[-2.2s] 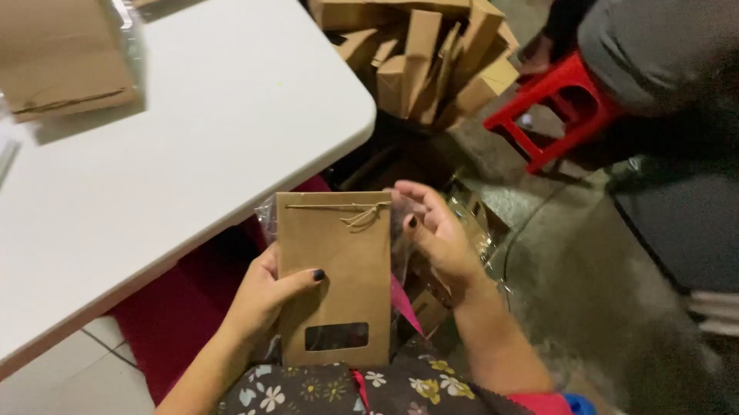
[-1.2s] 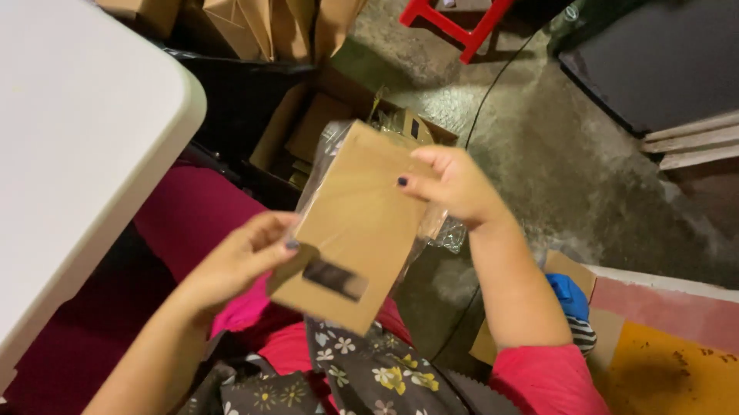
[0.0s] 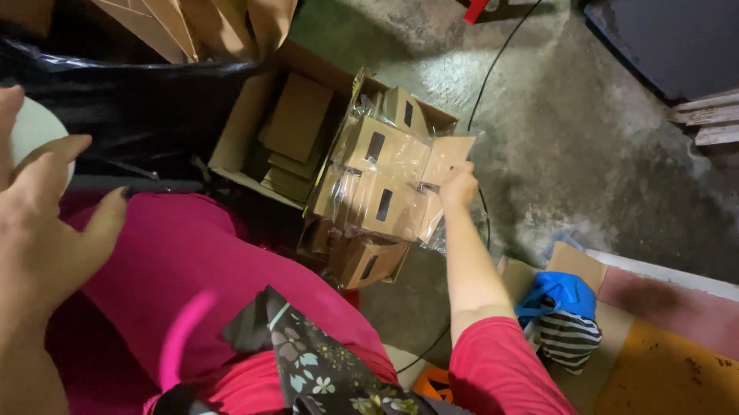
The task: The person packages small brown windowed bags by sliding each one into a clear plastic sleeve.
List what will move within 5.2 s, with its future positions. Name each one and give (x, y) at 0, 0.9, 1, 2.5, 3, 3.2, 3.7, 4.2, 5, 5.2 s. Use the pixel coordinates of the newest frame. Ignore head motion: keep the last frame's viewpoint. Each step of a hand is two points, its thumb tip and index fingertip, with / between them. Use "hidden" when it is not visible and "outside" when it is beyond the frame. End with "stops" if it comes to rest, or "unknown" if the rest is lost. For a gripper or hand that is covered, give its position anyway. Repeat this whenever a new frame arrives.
brown windowed bag in plastic wrap: (446, 167) (439, 162) (442, 163) (409, 166) (409, 166) (409, 166) (409, 166) (409, 166) (409, 166) hidden
brown windowed bag with twine: (298, 116) (298, 116) (298, 116) (286, 143) (284, 130) (294, 128) (109, 10) outside outside outside
left hand: (113, 188)/(89, 143) (124, 190)/(91, 151) (130, 191)/(89, 150) (87, 197)/(71, 163) (96, 214)/(60, 170) (86, 223)/(30, 165) outside outside outside outside
right hand: (458, 169)/(462, 171) (425, 159)/(460, 158) (417, 158)/(443, 150) (298, 162)/(296, 155) (306, 136)/(311, 128) (329, 126)/(335, 128) (272, 142)/(286, 118) outside outside outside

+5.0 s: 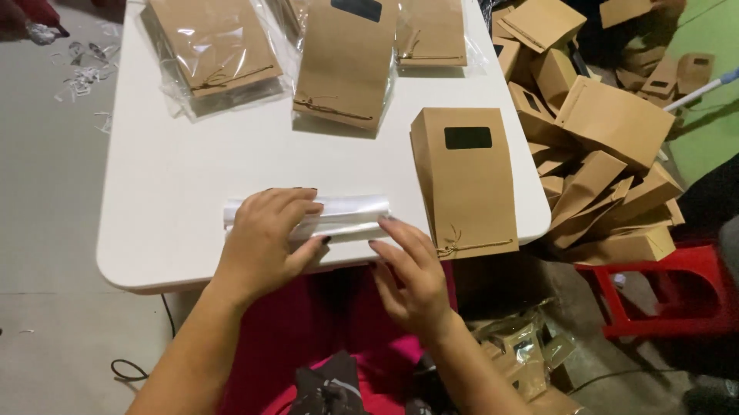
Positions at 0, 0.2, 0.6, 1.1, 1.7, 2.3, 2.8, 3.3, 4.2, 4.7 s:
rolled bundle of clear plastic sleeves: (307, 216) (302, 218) (305, 220) (301, 223) (294, 229) (293, 213) (292, 208) (296, 211) (326, 201) (230, 174)
clear plastic sleeve: hidden hidden hidden hidden hidden (311, 199) (309, 180) (326, 175) (465, 167) (512, 271)
left hand: (320, 239)/(317, 211) (319, 235)/(319, 207) (321, 230)/(313, 197) (322, 231)/(309, 197) (327, 232)/(304, 185) (322, 224)/(265, 169) (311, 220)/(253, 174) (318, 232)/(266, 175) (294, 232)/(309, 201) (192, 226)/(202, 188)
right hand: (376, 260)/(374, 242) (351, 219)/(348, 192) (344, 207)/(340, 215) (330, 209)/(325, 206) (335, 202)/(332, 211) (349, 189)/(334, 188) (355, 171)/(347, 171) (369, 146)/(365, 149) (540, 173)/(572, 162) (570, 238)/(596, 216)

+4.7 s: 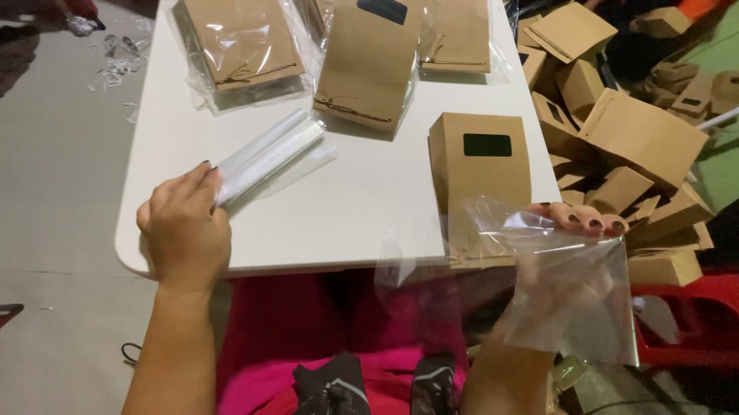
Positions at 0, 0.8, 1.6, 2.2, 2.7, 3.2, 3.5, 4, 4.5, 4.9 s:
rolled bundle of clear plastic sleeves: (248, 165) (231, 163) stops
clear plastic sleeve: (525, 282) (470, 301) (348, 162) (396, 252) (346, 231) (362, 221) (361, 200) (368, 185) stops
left hand: (208, 215)/(221, 178) (390, 273)/(386, 257) (227, 96)/(248, 112) (376, 324)/(375, 327) (364, 304)/(355, 304) (352, 297)/(342, 300) (349, 277)/(332, 277) (364, 244)/(350, 237) (358, 234)/(350, 234) (350, 228)/(350, 231)
right hand: (589, 252)/(618, 231) (512, 236)/(511, 232) (477, 259)/(471, 246) (368, 266)/(345, 255) (371, 351)/(359, 331) (360, 253)/(355, 215) (363, 210)/(362, 174) (388, 240)/(383, 230) (396, 252)/(395, 247) (377, 235)/(369, 240)

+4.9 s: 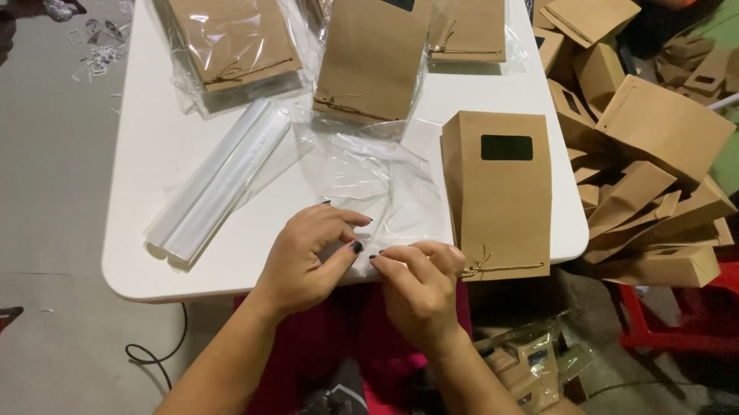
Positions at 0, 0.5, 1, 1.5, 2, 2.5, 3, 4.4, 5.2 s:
brown windowed bag with twine: (500, 194) (500, 194) (500, 194) (500, 194) (500, 194) (495, 191) (502, 226) (440, 298) (414, 295)
clear plastic sleeve: (375, 194) (371, 197) (375, 203) (370, 198) (378, 207) (378, 208) (379, 211) (318, 203) (301, 213)
left hand: (354, 246)/(354, 250) (350, 234)/(355, 236) (347, 242)/(358, 236) (350, 253)/(361, 268) (349, 240)/(369, 237) (369, 265)/(378, 237) (372, 261)/(380, 235) (346, 277)/(377, 250) (351, 331)/(371, 308)
right hand: (385, 255)/(376, 259) (372, 270)/(363, 270) (354, 298)/(346, 281) (368, 282)/(400, 215) (477, 278)/(515, 243) (530, 257)/(570, 246) (547, 294)/(548, 275) (497, 337)/(491, 306) (467, 339)/(469, 305)

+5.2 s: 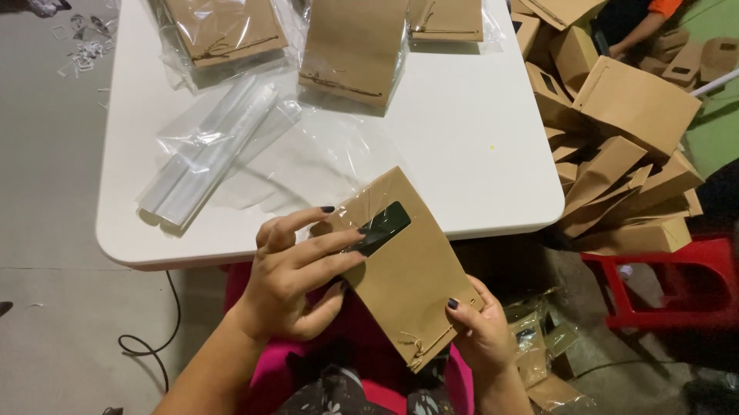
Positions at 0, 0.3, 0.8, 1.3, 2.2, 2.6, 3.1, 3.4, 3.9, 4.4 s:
brown windowed bag with twine: (402, 267) (388, 261) (386, 262) (388, 282) (379, 266) (408, 260) (385, 274) (369, 278) (388, 291) (377, 303)
clear plastic sleeve: (289, 173) (292, 163) (290, 163) (305, 168) (328, 166) (371, 163) (362, 168) (353, 185) (385, 210) (380, 240)
left hand: (339, 285)/(357, 262) (298, 253)/(273, 225) (340, 258)/(339, 230) (345, 271)/(357, 247) (339, 262)/(332, 222) (358, 320)/(346, 268) (340, 300)/(341, 266) (348, 284)/(342, 262) (363, 304)/(358, 274) (351, 311)/(345, 273)
right hand: (453, 306)/(455, 277) (442, 306)/(445, 275) (435, 311)/(436, 278) (446, 258)/(469, 199) (426, 269)/(433, 239) (454, 268)/(465, 243) (436, 284)/(444, 265) (427, 289)/(428, 282) (441, 293)/(435, 247) (398, 330)/(397, 298)

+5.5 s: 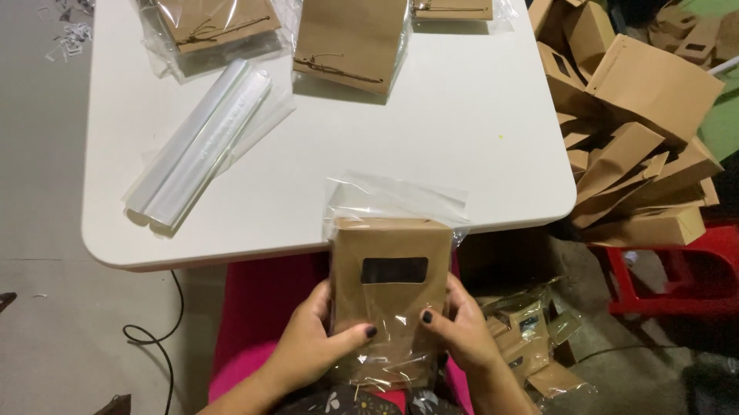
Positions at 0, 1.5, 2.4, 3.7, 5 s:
brown windowed bag with twine: (388, 302) (352, 238) (336, 151) (331, 153) (374, 233)
clear plastic sleeve: (390, 282) (352, 243) (355, 168) (350, 179) (376, 248)
left hand: (368, 330)/(357, 281) (342, 265)/(327, 227) (330, 174)/(324, 152) (326, 173)/(321, 160) (367, 250)/(342, 210)
right hand: (421, 315)/(419, 268) (405, 310)/(401, 275) (439, 329)/(439, 329) (377, 349)/(372, 343) (419, 271)/(416, 236)

